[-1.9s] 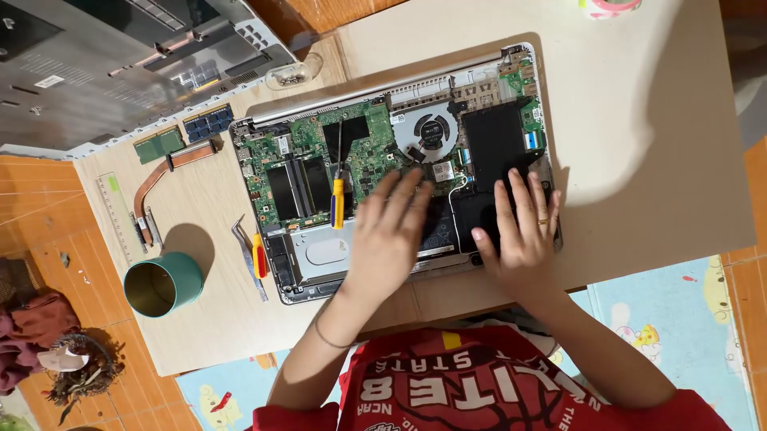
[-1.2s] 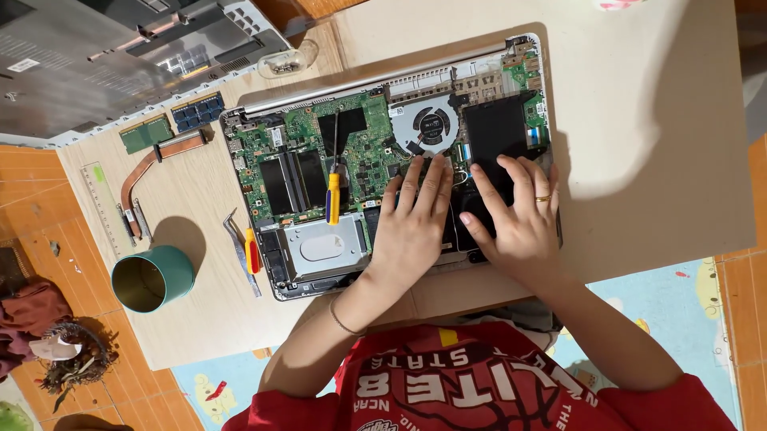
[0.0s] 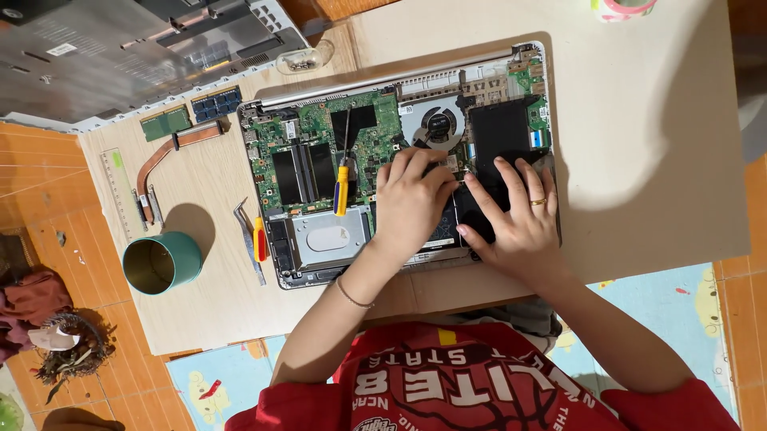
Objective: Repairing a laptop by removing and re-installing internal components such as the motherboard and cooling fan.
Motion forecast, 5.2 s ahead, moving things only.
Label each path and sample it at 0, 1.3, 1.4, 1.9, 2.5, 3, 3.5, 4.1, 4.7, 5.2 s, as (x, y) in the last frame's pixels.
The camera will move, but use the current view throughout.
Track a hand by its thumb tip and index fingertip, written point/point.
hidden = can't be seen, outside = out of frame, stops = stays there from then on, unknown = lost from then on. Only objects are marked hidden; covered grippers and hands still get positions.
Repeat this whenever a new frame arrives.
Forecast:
left hand: (452, 184)/(447, 181) (446, 185)/(443, 183) (447, 185)/(442, 182) (452, 181)/(444, 179) (442, 218)/(453, 188) (452, 211)/(451, 175) (450, 210)/(449, 179) (444, 207)/(446, 182) unknown
right hand: (458, 223)/(468, 177) (455, 223)/(463, 180) (454, 223)/(462, 179) (453, 223)/(461, 180) (458, 226)/(467, 182) (457, 228)/(474, 168) (452, 229)/(478, 162) (450, 229)/(476, 164) (457, 222)/(482, 152) (442, 203)/(464, 134)

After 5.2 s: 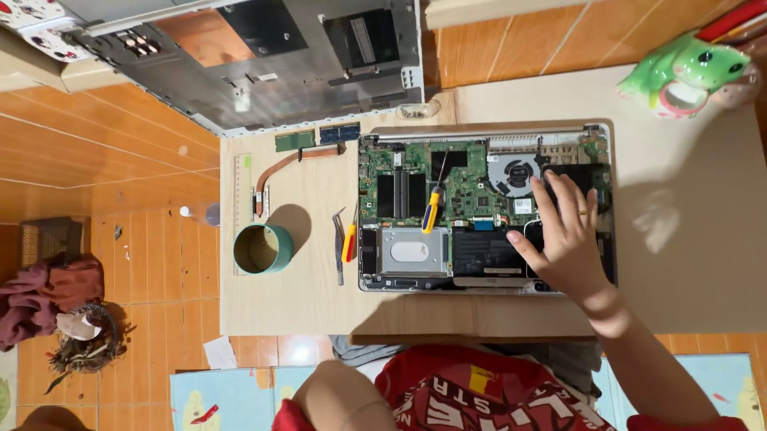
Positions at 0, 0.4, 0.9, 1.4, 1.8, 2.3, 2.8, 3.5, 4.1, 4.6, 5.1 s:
teal metal tin: (262, 249) (262, 249) (302, 220) (472, 161) (468, 161) (468, 159) (465, 168) (499, 237) (502, 246) stops
yellow and blue screwdriver: (435, 200) (435, 200) (435, 200) (428, 200) (423, 200) (416, 201) (386, 224) (454, 282) (454, 291) (452, 286) (435, 281)
left hand: outside/(514, 421) (294, 249)/(234, 217) (330, 228)/(279, 194) (488, 186)/(484, 128) (459, 197)/(444, 148) (417, 208)/(410, 179) (390, 225)/(375, 229) (465, 296)/(446, 282) (466, 300)/(447, 289) (460, 291)/(443, 282) (439, 287)/(424, 277)
right hand: (510, 234)/(535, 182) (546, 193)/(560, 160) (561, 174)/(568, 149) (546, 183)/(558, 157) (545, 183)/(555, 156) (515, 190)/(536, 136) (473, 199)/(470, 147) (505, 274)/(515, 263) (509, 282)/(517, 274) stops

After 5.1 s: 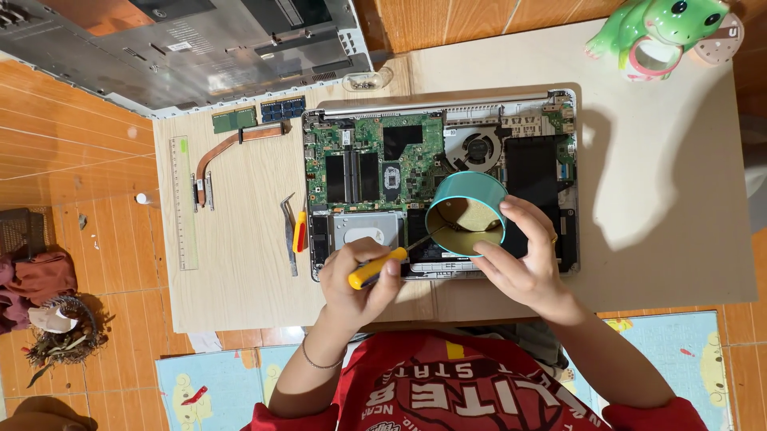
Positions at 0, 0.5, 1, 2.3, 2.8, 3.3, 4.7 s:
teal metal tin: (466, 214) (530, 112) (520, 57) stops
yellow and blue screwdriver: (395, 256) (368, 224) (401, 195) (437, 190) (441, 193) (443, 196) (456, 194)
left hand: (399, 263)/(382, 253) (344, 215)/(354, 219) (382, 188)/(388, 194) (428, 188)/(426, 188) (435, 195)/(430, 191) (437, 199)/(432, 193) (457, 199)/(449, 189)
right hand: (475, 253)/(482, 246) (521, 152)/(543, 146) (519, 92)/(536, 71) (518, 189)/(490, 183) (519, 187)/(490, 184) (517, 186)/(491, 184) (497, 189)/(497, 182)

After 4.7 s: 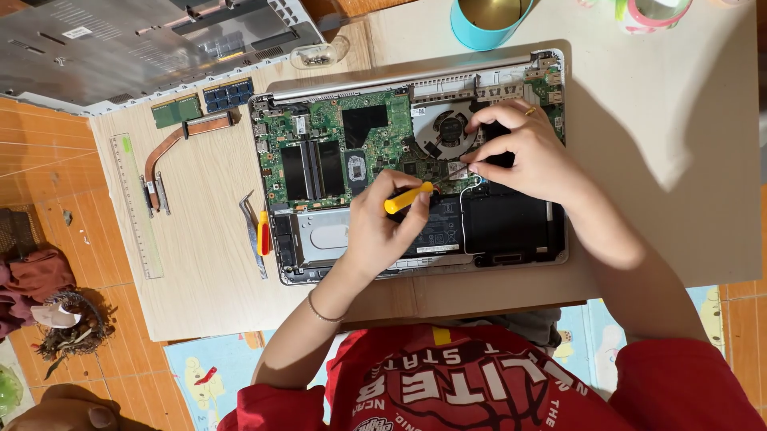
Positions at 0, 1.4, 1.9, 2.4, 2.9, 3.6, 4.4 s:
yellow and blue screwdriver: (422, 190) (438, 176) (306, 191) (206, 238) (198, 243) (208, 231) (208, 231)
yellow and red screwdriver: (264, 230) (264, 230) (264, 230) (264, 230) (264, 230) (258, 229) (386, 200)
left hand: (424, 195)/(414, 185) (446, 184)/(432, 172) (317, 195)/(306, 180) (216, 246)/(205, 240) (216, 256)/(213, 251) (260, 227)/(250, 207) (398, 212)/(393, 192)

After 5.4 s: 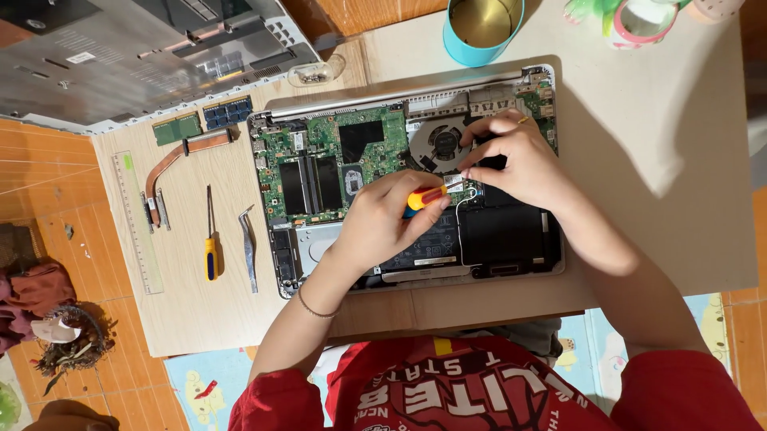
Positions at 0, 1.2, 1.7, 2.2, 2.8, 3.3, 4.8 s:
yellow and red screwdriver: (433, 194) (444, 199) (440, 195) (441, 200) (436, 204) stops

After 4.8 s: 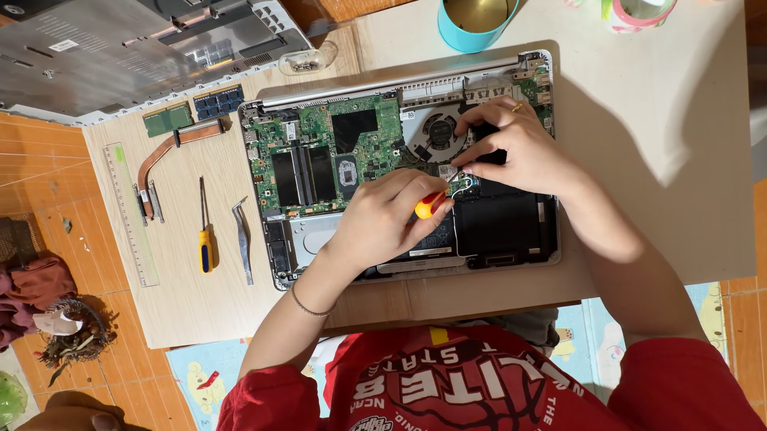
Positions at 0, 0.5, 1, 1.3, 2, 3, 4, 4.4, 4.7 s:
yellow and red screwdriver: (434, 202) (430, 203) (435, 206) (432, 205) (428, 208) (423, 199) (439, 200) (430, 195) (418, 191)
left hand: (448, 207)/(438, 190) (447, 210)/(434, 191) (450, 210)/(440, 195) (447, 210)/(436, 192) (445, 212)/(434, 195) (440, 206)/(427, 189) (455, 205)/(442, 188) (444, 203)/(433, 186) (431, 198)/(422, 181)

